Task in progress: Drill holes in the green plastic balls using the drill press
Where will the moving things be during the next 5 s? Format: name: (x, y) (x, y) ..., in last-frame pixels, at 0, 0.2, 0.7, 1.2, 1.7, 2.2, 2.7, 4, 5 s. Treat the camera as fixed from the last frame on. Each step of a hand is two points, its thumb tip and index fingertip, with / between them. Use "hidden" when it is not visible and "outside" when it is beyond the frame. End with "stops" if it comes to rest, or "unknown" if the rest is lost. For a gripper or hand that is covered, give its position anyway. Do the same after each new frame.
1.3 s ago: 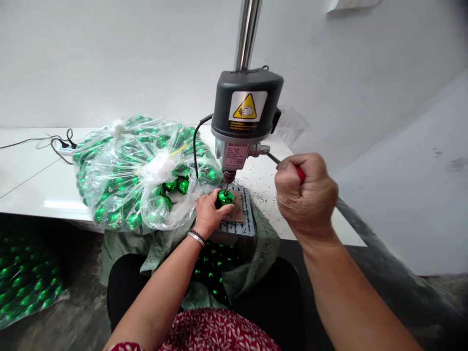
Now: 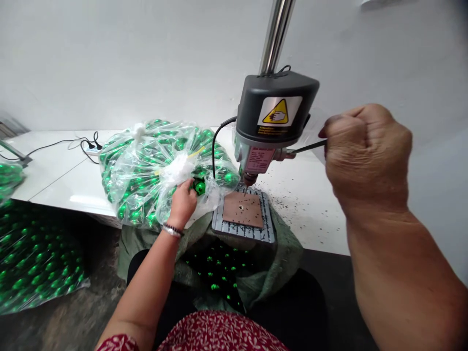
drill press lever with red knob: (326, 142) (327, 142) (328, 142) (337, 137) (339, 136) (338, 127) (338, 128) (326, 163) (331, 135)
shiny green plastic ball: (199, 186) (203, 188) (209, 198) (223, 200) (235, 201) (235, 198) (242, 200) (243, 202) (237, 221)
left hand: (192, 191)/(196, 181) (202, 194)/(207, 184) (204, 195)/(211, 191) unknown
right hand: (337, 120)/(329, 134) (337, 121)/(328, 134) (340, 117)/(330, 133) (331, 115)/(337, 133) (328, 116)/(339, 133) (337, 102)/(347, 123) (335, 104)/(343, 123) (323, 155)/(323, 167) (330, 112)/(331, 129)

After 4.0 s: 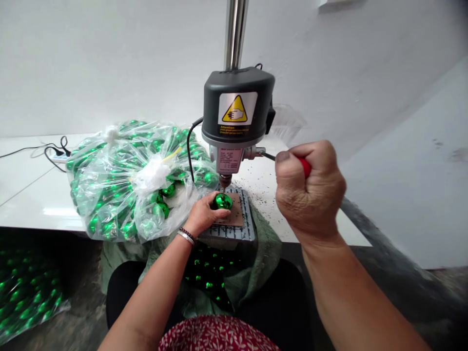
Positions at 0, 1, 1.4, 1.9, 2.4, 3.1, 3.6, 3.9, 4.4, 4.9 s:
drill press lever with red knob: (287, 162) (289, 133) (290, 135) (289, 137) (290, 136) (290, 133) (291, 133) (291, 143) (288, 155) (282, 169)
shiny green plastic ball: (222, 203) (216, 224) hidden hidden hidden hidden hidden hidden hidden hidden
shiny green plastic ball: hidden hidden hidden (163, 204) (205, 205) (218, 200) (222, 202) stops
left hand: (228, 212)/(225, 198) (219, 241)/(219, 218) (176, 216)/(184, 206) (166, 213)/(165, 196) (207, 206)/(205, 197) (223, 208)/(218, 192) (226, 209)/(219, 194) stops
right hand: (282, 154)/(285, 166) (286, 110)/(289, 127) (288, 113)/(288, 125) (285, 115)/(290, 126) (283, 114)/(292, 126) (283, 112)/(296, 125) (284, 112)/(294, 124) (283, 124)/(293, 135) (282, 147)/(291, 154) (278, 164)/(284, 172)

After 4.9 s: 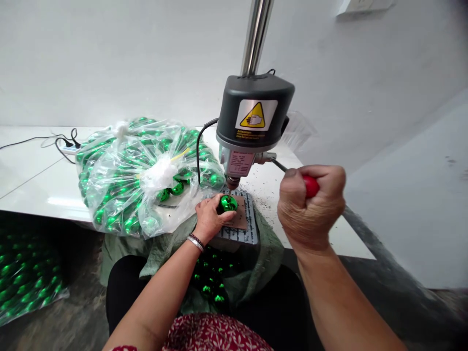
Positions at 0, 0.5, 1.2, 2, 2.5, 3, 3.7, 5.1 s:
drill press lever with red knob: (294, 175) (303, 150) (305, 135) (304, 135) (305, 135) (305, 136) (308, 133) (304, 165)
shiny green plastic ball: (178, 188) (178, 188) (180, 193) (184, 200) (218, 211) (219, 202) (224, 203) (227, 205)
left hand: (232, 212)/(226, 198) (232, 213)/(226, 199) (183, 204)/(186, 194) (184, 202)/(189, 189) (226, 218)/(221, 206) (225, 207)/(220, 196) (230, 207)/(223, 196) (232, 211)/(223, 197)
right hand: (291, 170)/(296, 178) (297, 139)/(301, 151) (304, 112)/(300, 127) (299, 115)/(306, 125) (297, 112)/(309, 125) (300, 110)/(311, 122) (302, 110)/(316, 124) (292, 157)/(300, 165)

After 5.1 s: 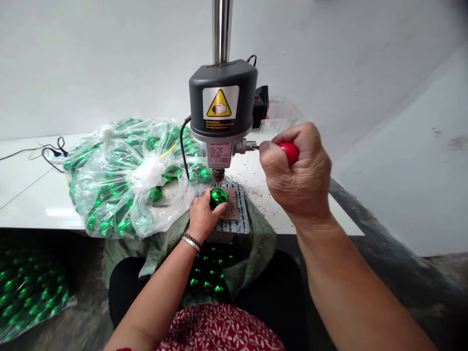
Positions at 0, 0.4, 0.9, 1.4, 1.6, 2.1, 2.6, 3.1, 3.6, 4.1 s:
drill press lever with red knob: (275, 150) (272, 161) (262, 174) (275, 125) stops
shiny green plastic ball: (218, 199) (218, 199) (218, 198) (216, 213) (203, 249) hidden hidden hidden hidden hidden
shiny green plastic ball: (155, 194) (155, 194) (155, 194) (155, 194) (155, 194) (161, 196) (169, 198) (192, 199) (208, 194) (215, 197)
left hand: (223, 204)/(214, 191) (223, 203)/(215, 192) (224, 204)/(214, 192) (219, 224)/(214, 206) (203, 246)/(204, 221) (155, 196)/(158, 188) (172, 203)/(172, 190) (185, 196)/(196, 195) (212, 196)/(207, 186) (221, 204)/(215, 188)
right hand: (263, 144)/(273, 151) (261, 160)/(268, 165) (257, 179)/(261, 180) (262, 101)/(278, 113) (266, 105)/(276, 115) (267, 105)/(276, 114) (264, 106)/(276, 112) (267, 100)/(275, 113) stops

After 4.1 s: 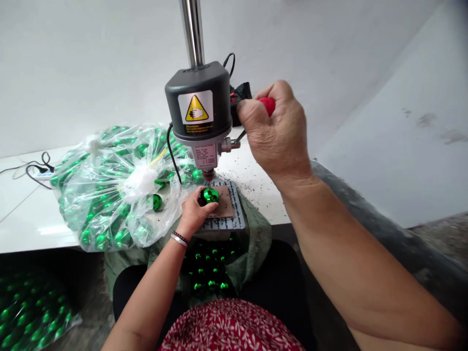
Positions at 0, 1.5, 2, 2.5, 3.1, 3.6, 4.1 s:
drill press lever with red knob: (253, 121) (253, 120) (255, 119) (254, 120) (256, 118) (257, 138) (252, 156)
left hand: (215, 203)/(208, 189) (213, 191)/(210, 191) (214, 200)/(208, 193) (206, 196)/(206, 198) (217, 200)/(206, 189) (218, 203)/(208, 190) (219, 204)/(208, 191)
right hand: (243, 100)/(255, 112) (242, 99)/(262, 108) (247, 97)/(263, 107) (244, 97)/(264, 109) (242, 95)/(264, 107) (245, 127)/(255, 134) (246, 151)/(253, 155)

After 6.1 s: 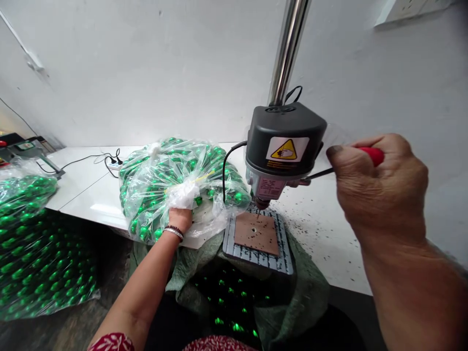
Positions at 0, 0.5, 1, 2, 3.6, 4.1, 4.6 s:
drill press lever with red knob: (345, 166) (344, 166) (346, 166) (346, 187) (344, 169) stops
shiny green plastic ball: (211, 215) (228, 220) (245, 222) (255, 225) (252, 236) hidden hidden
clear plastic bag of green balls: (180, 189) (180, 189) (180, 189) (180, 189) (180, 189) (180, 189) (180, 179)
left hand: (191, 211)/(193, 193) (224, 216)/(230, 211) (253, 227)/(249, 218) (263, 237)/(257, 218) (258, 250)/(255, 227) (207, 210)/(208, 207) (208, 194)/(211, 178)
right hand: (328, 151)/(340, 155) (330, 149)/(343, 157) (335, 142)/(344, 156) (337, 178)/(347, 187) (330, 149)/(344, 161) (328, 154)/(343, 160) (331, 152)/(342, 158)

